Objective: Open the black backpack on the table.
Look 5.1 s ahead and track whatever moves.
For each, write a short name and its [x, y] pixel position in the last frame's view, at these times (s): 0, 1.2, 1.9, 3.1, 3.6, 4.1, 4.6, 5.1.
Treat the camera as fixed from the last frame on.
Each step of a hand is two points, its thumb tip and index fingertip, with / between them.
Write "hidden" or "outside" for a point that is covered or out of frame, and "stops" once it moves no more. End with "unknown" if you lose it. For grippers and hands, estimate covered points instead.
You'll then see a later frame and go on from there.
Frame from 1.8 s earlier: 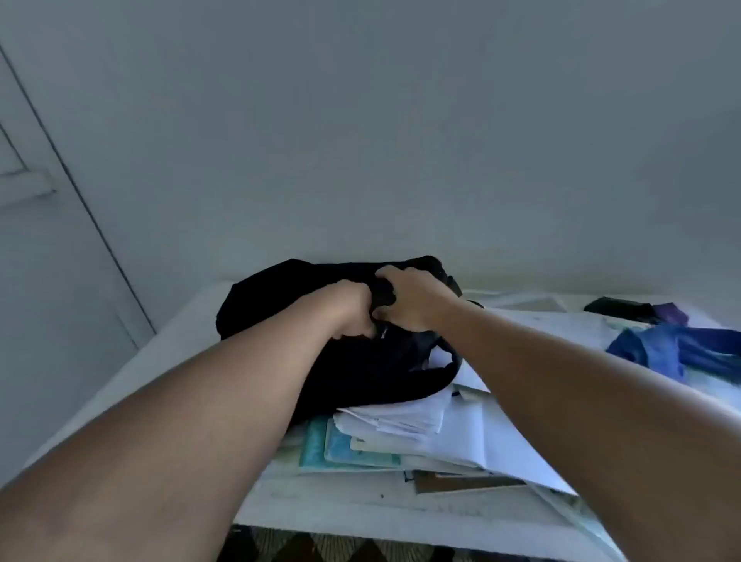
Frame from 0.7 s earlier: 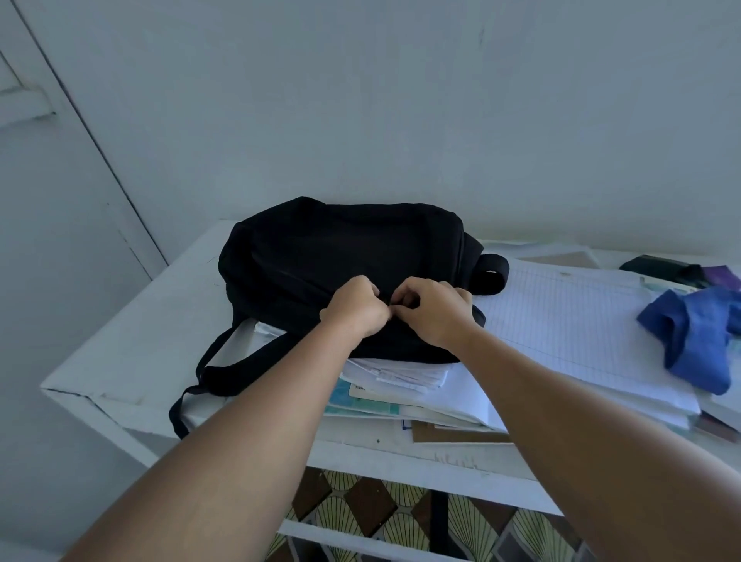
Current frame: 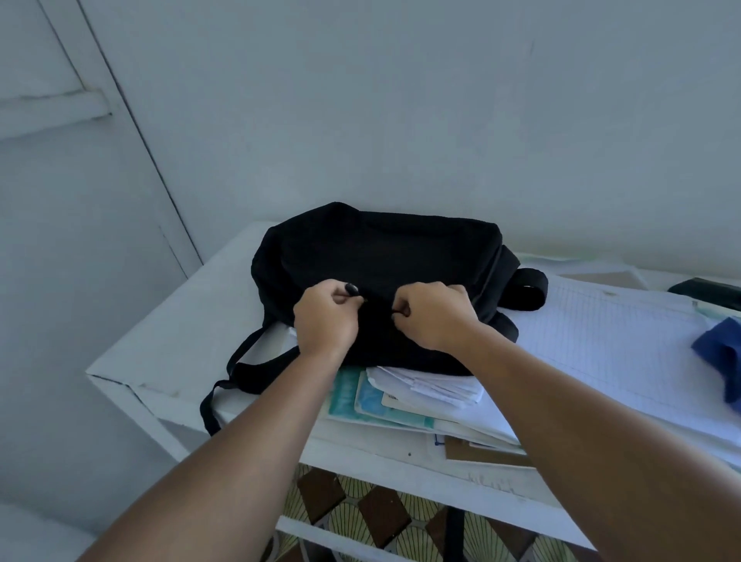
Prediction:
black backpack: [380, 278] [382, 285] [327, 265] [306, 291] [335, 303] [358, 305] [354, 312] [334, 282]
left hand: [358, 296]/[358, 294] [346, 309]/[333, 325] [375, 291]/[380, 293] [388, 291]/[370, 277] [364, 228]/[360, 252] [399, 236]/[395, 248] [391, 256]/[393, 260] [408, 279]/[395, 283]
right hand: [395, 310]/[398, 314] [462, 245]/[466, 241] [424, 249]/[438, 236] [387, 253]/[378, 252] [391, 227]/[382, 229] [409, 242]/[397, 238] [415, 264]/[402, 260] [412, 303]/[399, 297]

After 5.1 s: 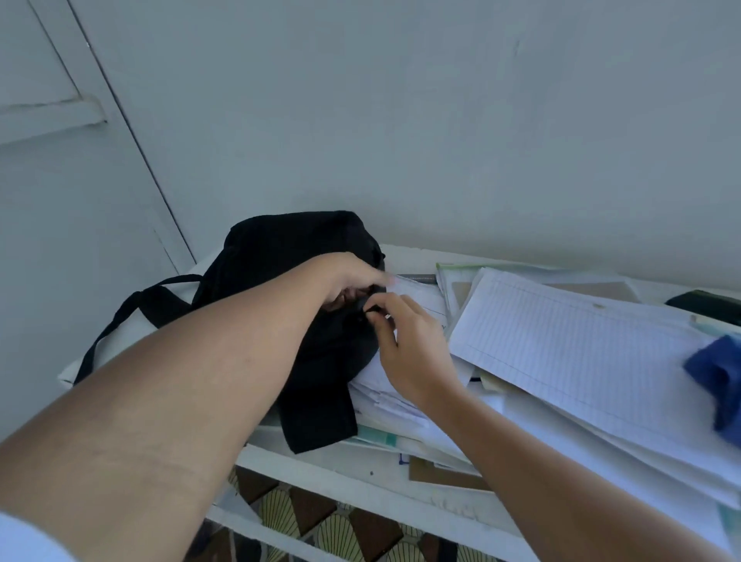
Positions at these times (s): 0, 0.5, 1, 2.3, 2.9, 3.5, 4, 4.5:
black backpack: [301, 290] [278, 296] [280, 304] [284, 292] [285, 299] [300, 307] [286, 301] [258, 281]
left hand: [383, 288]/[368, 292] [370, 275]/[357, 276] [352, 335]/[341, 344] [205, 365]/[197, 383] [183, 373]/[180, 383] [175, 293]/[172, 305] [215, 373]/[235, 364] [203, 300]/[182, 296]
right hand: [378, 313]/[365, 307] [377, 327]/[368, 322] [356, 332]/[358, 350] [254, 354]/[237, 332] [222, 387]/[209, 378] [221, 393]/[214, 378] [225, 425]/[237, 372] [274, 264]/[247, 248]

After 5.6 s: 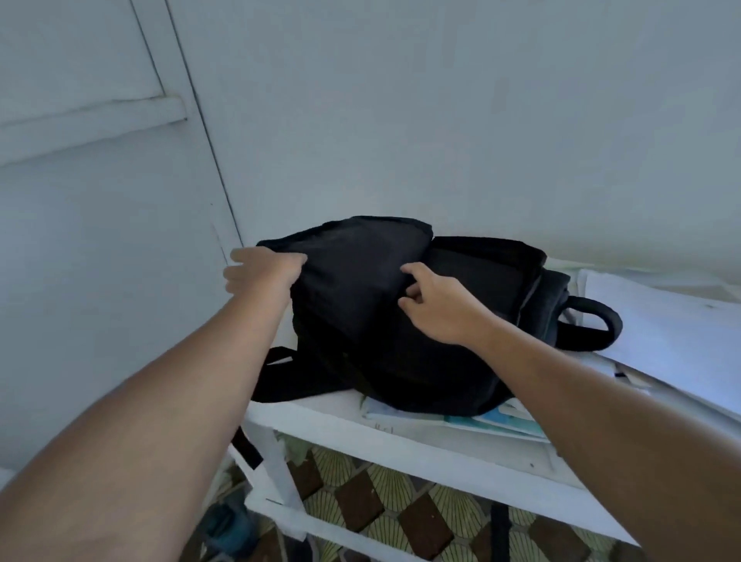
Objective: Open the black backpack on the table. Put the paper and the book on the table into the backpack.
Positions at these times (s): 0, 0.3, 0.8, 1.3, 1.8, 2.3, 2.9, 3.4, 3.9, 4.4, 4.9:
black backpack: [405, 319] [440, 317] outside stops
stack of lined paper: [671, 336] [671, 336] [671, 336] [694, 366] [671, 367] [668, 378] [681, 355] [729, 238] [727, 230] outside outside
clear folder with green spine: [637, 273] [637, 273] [637, 273] [637, 273] [637, 273] [637, 273] [637, 273] [637, 273] [637, 273] [637, 273] [647, 324]
left hand: [302, 255]/[236, 263] [417, 225]/[364, 200] [683, 313]/[667, 302] [714, 385]/[677, 341] [737, 346]/[721, 299] outside/[682, 293] outside outside/[740, 183] outside/[694, 234] outside/[730, 227] [714, 383]/[679, 365]
right hand: [399, 298]/[403, 264] [466, 249]/[463, 231] [719, 310]/[714, 295] outside outside outside outside outside outside outside outside

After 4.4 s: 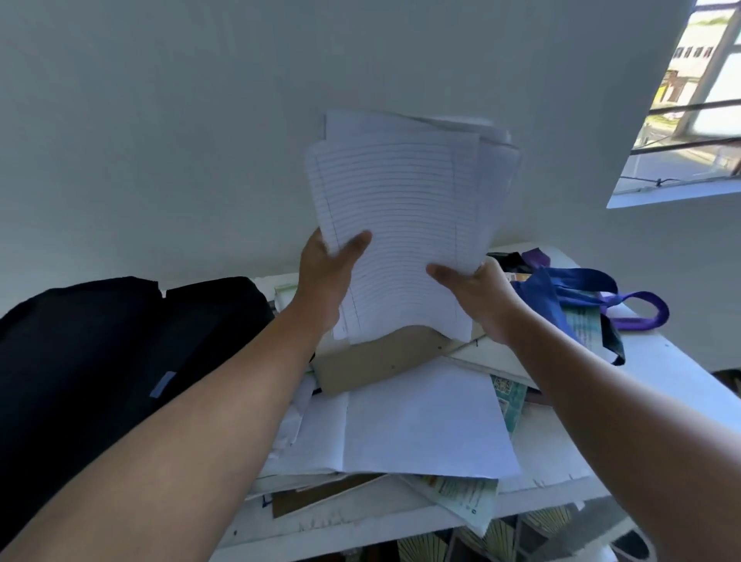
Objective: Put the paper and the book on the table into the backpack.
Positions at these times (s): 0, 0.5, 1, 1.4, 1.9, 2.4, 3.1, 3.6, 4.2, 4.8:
stack of lined paper: [405, 226] [489, 253] [463, 254] [454, 251] [469, 242] [448, 294] [416, 324] [414, 317] [408, 177] [452, 197]
clear folder with green spine: [376, 353] [379, 321] [362, 309] [352, 312] [424, 362] [400, 363] [402, 334] [405, 315] [391, 187] [435, 197]
left hand: [372, 238]/[363, 230] [396, 366]/[371, 359] [361, 337]/[360, 342] [378, 339]/[393, 326] [447, 321]/[441, 322] [321, 216]/[316, 220] [365, 318]/[340, 312] [379, 305]/[376, 297] [363, 243]/[346, 222] [376, 254]/[331, 286]
right hand: [430, 266]/[436, 262] [473, 275]/[476, 276] [457, 273]/[461, 278] [450, 270]/[450, 275] [464, 263]/[460, 265] [465, 313]/[465, 305] [436, 338]/[430, 337] [428, 317]/[437, 327] [437, 181]/[439, 199] [440, 225]/[451, 227]

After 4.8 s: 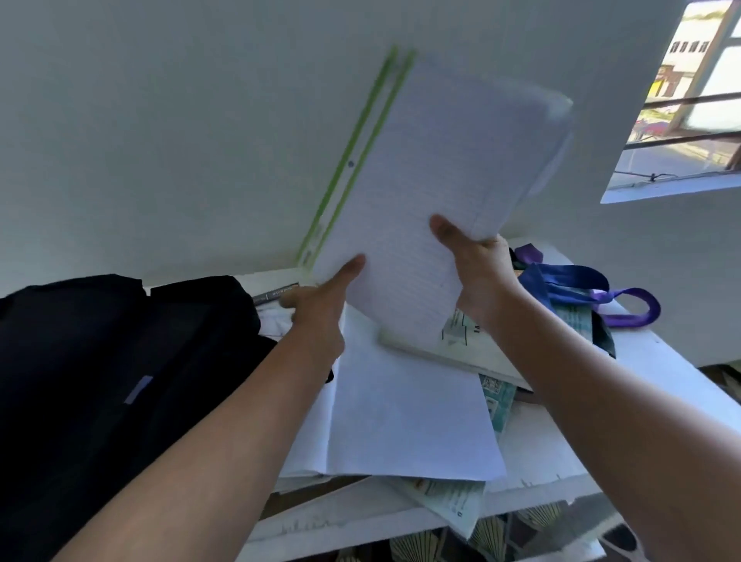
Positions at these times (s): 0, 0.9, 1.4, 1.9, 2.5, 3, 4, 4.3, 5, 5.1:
black backpack: [110, 377] [110, 377] outside outside outside [76, 355] stops
stack of lined paper: [434, 191] [255, 358] [78, 409] outside outside stops
clear folder with green spine: [417, 191] [256, 343] [83, 395] outside [10, 396] stops
stack of printed papers with title page: [276, 322] [276, 322] [276, 322] [276, 322] [276, 322] [256, 397] [258, 397] [255, 400] [326, 320] [333, 317]
left hand: [362, 250]/[317, 283] [201, 305]/[213, 295] [79, 379]/[59, 363] outside [171, 302]/[168, 295] [294, 351]/[252, 347] [290, 362]/[258, 351] [290, 361]/[258, 350] [307, 301]/[283, 239] [331, 300]/[318, 244]
right hand: [427, 221]/[438, 223] [363, 299]/[361, 293] [233, 314]/[240, 314] [122, 355]/[128, 349] [201, 272]/[212, 256] [284, 338]/[320, 325] [264, 362]/[313, 327] [266, 361]/[300, 342] [381, 270]/[378, 260] [390, 267]/[386, 259]

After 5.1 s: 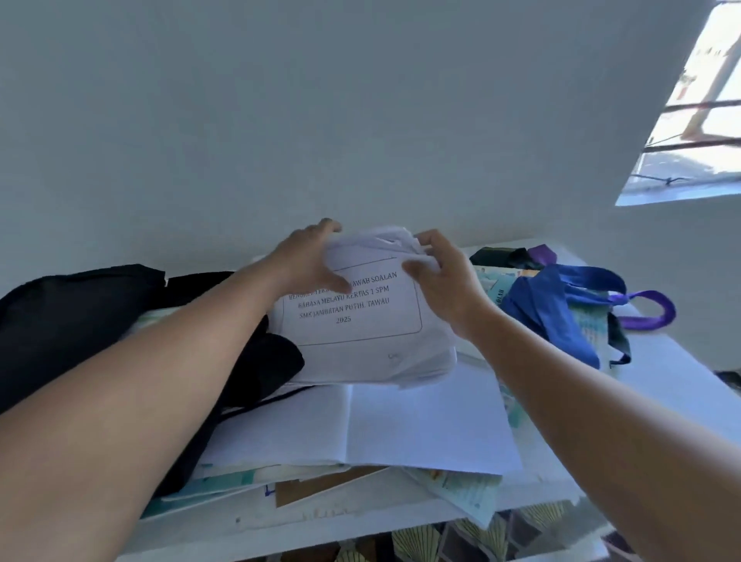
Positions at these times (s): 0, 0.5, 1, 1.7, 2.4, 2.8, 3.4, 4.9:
stack of printed papers with title page: [353, 311] [403, 320] [415, 244] [427, 241] [434, 264] [473, 222] [461, 239] [428, 337]
clear folder with black spine: [266, 399] [266, 399] [266, 399] [266, 399] [323, 322] [397, 353] [390, 336] [426, 339]
left hand: [350, 294]/[337, 238] [397, 283]/[397, 265] [381, 222]/[376, 201] [360, 245]/[323, 229] [304, 356]/[302, 367] [409, 274]/[410, 276] [429, 347]/[425, 362] [393, 326]/[359, 303]
right hand: [409, 262]/[406, 254] [455, 252]/[470, 230] [445, 246]/[467, 251] [447, 248]/[448, 252] [448, 279]/[448, 280] [480, 250]/[473, 252] [470, 257]/[464, 261] [477, 283]/[468, 316]

